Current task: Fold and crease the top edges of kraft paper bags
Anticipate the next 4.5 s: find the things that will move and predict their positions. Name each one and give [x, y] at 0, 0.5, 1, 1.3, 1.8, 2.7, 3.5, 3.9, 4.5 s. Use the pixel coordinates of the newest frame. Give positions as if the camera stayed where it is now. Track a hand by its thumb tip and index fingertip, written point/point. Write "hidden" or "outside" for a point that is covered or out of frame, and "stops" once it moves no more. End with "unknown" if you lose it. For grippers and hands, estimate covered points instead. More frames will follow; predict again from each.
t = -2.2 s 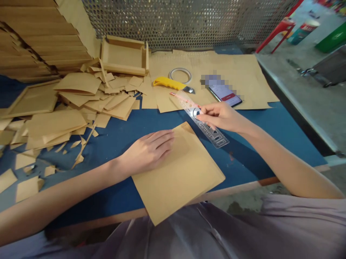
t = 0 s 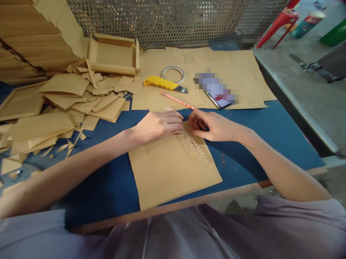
clear plastic ruler: [185, 135] [174, 142] [145, 154] [124, 161] [104, 157] [106, 150] stops
square kraft paper bag: [173, 164] [173, 164] [173, 164] [173, 164] [173, 164] [171, 173] [164, 173] [165, 168] [166, 170]
left hand: [182, 130]/[183, 131] [173, 136]/[172, 139] [136, 149]/[150, 151] [114, 155]/[132, 156] [97, 148]/[119, 145] [166, 137]/[166, 140] [167, 134]/[163, 141] [166, 134]/[159, 129] [168, 135]/[174, 122]
right hand: [194, 133]/[192, 127] [192, 133]/[193, 127] [189, 134]/[192, 127] [188, 133]/[191, 127] [184, 136]/[190, 127] [180, 138]/[186, 135] [176, 139]/[173, 123] [179, 132]/[179, 113] [177, 134]/[173, 134]

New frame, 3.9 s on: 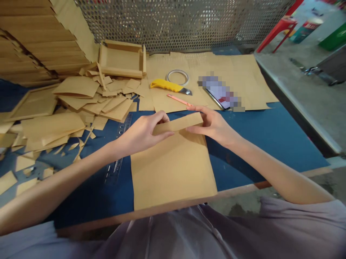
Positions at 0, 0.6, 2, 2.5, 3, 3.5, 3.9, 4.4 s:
square kraft paper bag: [173, 165] [174, 166] [172, 169] [172, 172] [171, 173] [170, 173] [171, 176] [172, 178]
left hand: [173, 133]/[166, 128] [176, 133]/[181, 121] [176, 132]/[177, 132] [176, 134]/[178, 135] [176, 136]/[178, 136] [177, 134]/[178, 137] [178, 136]/[179, 138] [179, 137]/[181, 141]
right hand: [186, 131]/[185, 113] [184, 132]/[180, 132] [185, 130]/[182, 127] [184, 132]/[182, 130] [184, 132]/[180, 131] [183, 134]/[179, 132] [182, 136]/[179, 134] [183, 134]/[180, 137]

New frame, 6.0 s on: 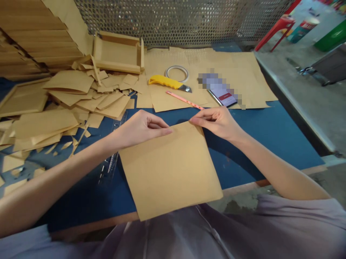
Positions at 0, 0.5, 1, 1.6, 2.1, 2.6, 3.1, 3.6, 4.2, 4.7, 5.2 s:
square kraft paper bag: [170, 170] [177, 177] [179, 175] [181, 167] [181, 168] [180, 170] [182, 174] [181, 168] [180, 169] [177, 172] [180, 172]
left hand: [173, 133]/[173, 135] [175, 140]/[173, 143] [173, 139]/[172, 140] [162, 138]/[162, 134] [161, 140]/[160, 134] [160, 137]/[160, 137] [164, 140]/[163, 140] [160, 138]/[159, 137] stops
right hand: [190, 123]/[189, 125] [188, 133]/[184, 132] [186, 132]/[184, 134] [189, 129]/[188, 129] [188, 130]/[187, 130] [189, 134]/[187, 132] [182, 139]/[180, 136] [179, 133]/[179, 134] [174, 133]/[174, 135] [167, 136]/[166, 138] [168, 135]/[168, 137]

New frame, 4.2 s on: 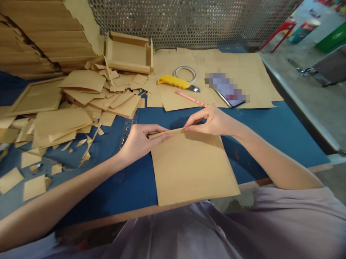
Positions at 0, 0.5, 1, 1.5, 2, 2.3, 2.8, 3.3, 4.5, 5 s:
square kraft paper bag: [192, 165] [190, 168] [193, 168] [195, 168] [196, 172] [192, 170] [192, 172] [198, 165] [194, 172] [192, 164]
left hand: [172, 136]/[171, 136] [170, 134]/[170, 136] [171, 134]/[171, 137] [170, 134]/[170, 137] [173, 137]/[172, 137] [170, 133]/[170, 136] [170, 134]/[169, 138] [168, 130]/[168, 133] [167, 135]/[166, 138] [166, 133]/[161, 137]
right hand: [185, 131]/[184, 133] [180, 133]/[178, 135] [181, 133]/[179, 134] [179, 133]/[177, 136] [177, 135]/[177, 139] [178, 134]/[177, 136] [180, 134]/[181, 138] [193, 130]/[193, 132] [193, 133]/[193, 135] [204, 125]/[206, 127]

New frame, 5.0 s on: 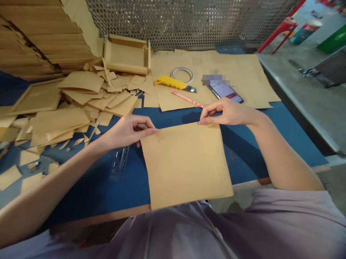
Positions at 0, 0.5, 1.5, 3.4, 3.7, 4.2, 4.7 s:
clear plastic ruler: [122, 143] [122, 143] [122, 143] [145, 133] [164, 125] [161, 128] [171, 134]
left hand: [161, 132]/[156, 137] [166, 140]/[174, 134] [173, 154]/[176, 132] [139, 140]/[143, 140] [150, 132]/[164, 123] [165, 129]/[159, 125] [166, 136]/[176, 139]
right hand: [199, 125]/[201, 128] [196, 126]/[196, 127] [183, 147]/[173, 129] [182, 142]/[172, 136] [183, 140]/[172, 134] [186, 131]/[178, 131] [189, 128]/[179, 123]

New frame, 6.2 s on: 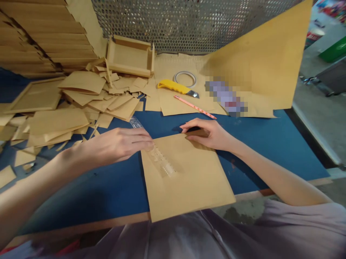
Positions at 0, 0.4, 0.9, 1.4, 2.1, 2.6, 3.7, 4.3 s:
clear plastic ruler: [154, 148] [142, 151] [128, 159] stops
square kraft paper bag: [185, 175] [185, 175] [185, 175] [188, 175] [190, 175] [194, 179] [184, 172] [187, 171]
left hand: [141, 146]/[155, 151] [123, 149]/[144, 153] [122, 153]/[136, 155] [160, 146]/[153, 143] [161, 142]/[159, 145] [165, 143]/[162, 147] [153, 139]/[152, 141] [149, 142]/[147, 142]
right hand: [189, 138]/[180, 129] [188, 139]/[180, 129] [183, 145]/[181, 133] [185, 147]/[193, 137] [193, 139]/[198, 140] [171, 141]/[168, 145] [193, 131]/[200, 133] [197, 129]/[202, 130]

